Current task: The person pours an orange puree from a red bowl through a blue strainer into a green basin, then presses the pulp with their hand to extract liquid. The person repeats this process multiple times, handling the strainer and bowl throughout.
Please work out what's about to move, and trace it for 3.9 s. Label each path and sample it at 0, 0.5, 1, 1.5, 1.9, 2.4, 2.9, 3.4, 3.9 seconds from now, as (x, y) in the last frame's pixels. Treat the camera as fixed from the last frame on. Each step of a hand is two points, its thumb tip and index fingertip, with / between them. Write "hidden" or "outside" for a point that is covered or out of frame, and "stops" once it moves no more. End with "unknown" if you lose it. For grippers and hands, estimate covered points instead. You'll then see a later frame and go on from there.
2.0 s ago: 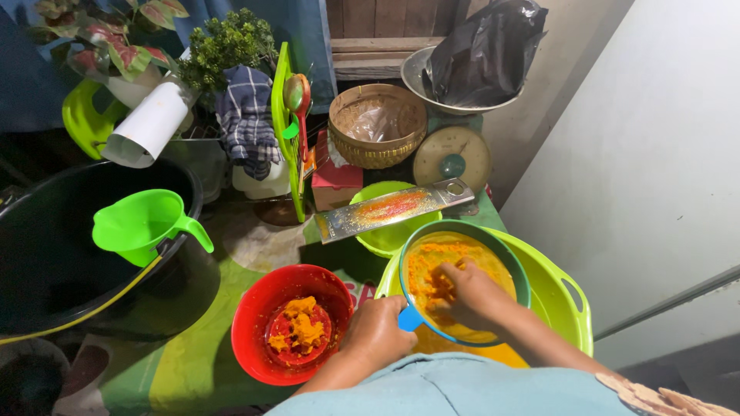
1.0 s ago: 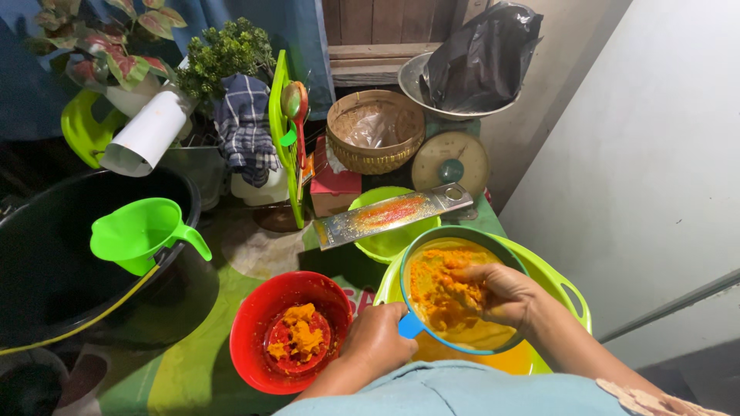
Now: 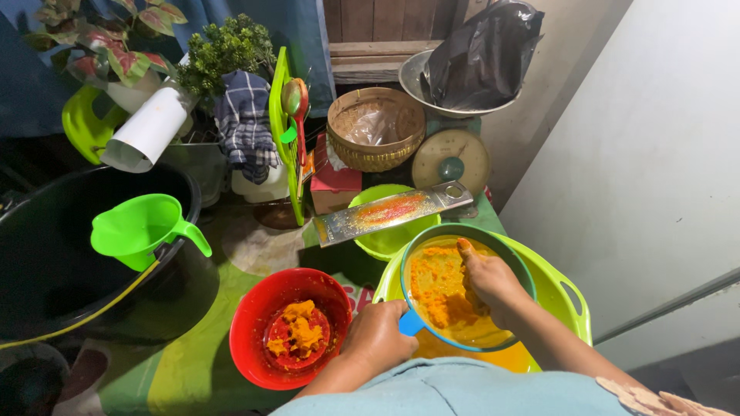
blue-handled strainer: (468, 288) (468, 288) (469, 289) (469, 292) (466, 290) (456, 292) (442, 301) (438, 295) (456, 294)
handful of orange pulp: (468, 281) (468, 283) (468, 284) (468, 285) (464, 284) (455, 284) (330, 266) (294, 326) (294, 326)
left hand: (403, 337)/(404, 328) (404, 339)/(405, 330) (404, 340)/(406, 329) (404, 342)/(405, 332) (402, 341)/(402, 332) (395, 346)/(397, 334) (384, 359)/(386, 325) (380, 353)/(383, 323) (395, 348)/(401, 331)
right hand: (464, 244)/(463, 276) (466, 248)/(465, 276) (468, 254)/(461, 273) (468, 258)/(463, 277) (464, 259)/(461, 280) (448, 271)/(433, 263) (341, 276)/(326, 262) (344, 267)/(336, 255) (435, 296)/(430, 287)

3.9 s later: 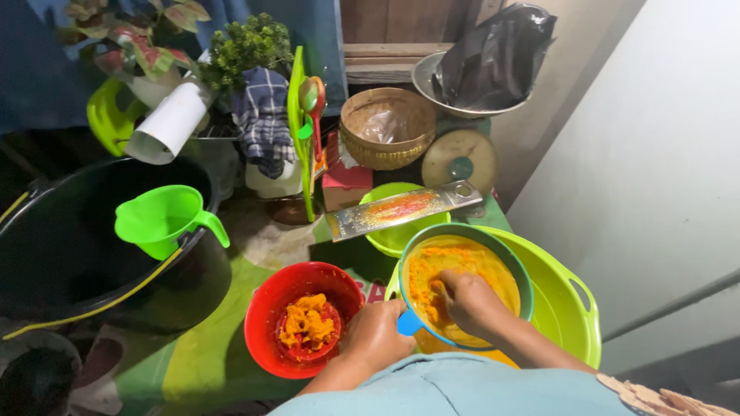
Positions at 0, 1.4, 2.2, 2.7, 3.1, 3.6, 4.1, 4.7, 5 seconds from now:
blue-handled strainer: (466, 287) (470, 279) (469, 277) (468, 275) (464, 275) (459, 272) (461, 270) (467, 276) (463, 270)
left hand: (405, 338)/(411, 322) (407, 330)/(411, 317) (408, 327)/(412, 315) (409, 325)/(413, 313) (405, 326)/(410, 311) (406, 324)/(413, 307) (405, 323)/(411, 309) (409, 328)/(412, 314) (407, 323)/(412, 307)
right hand: (443, 290)/(438, 281) (455, 258)/(462, 249) (425, 252)/(429, 244) (436, 272)/(438, 244) (439, 300)/(435, 287) (447, 278)/(445, 263) (457, 257)/(446, 243) (427, 258)/(428, 243) (442, 260)/(435, 251)

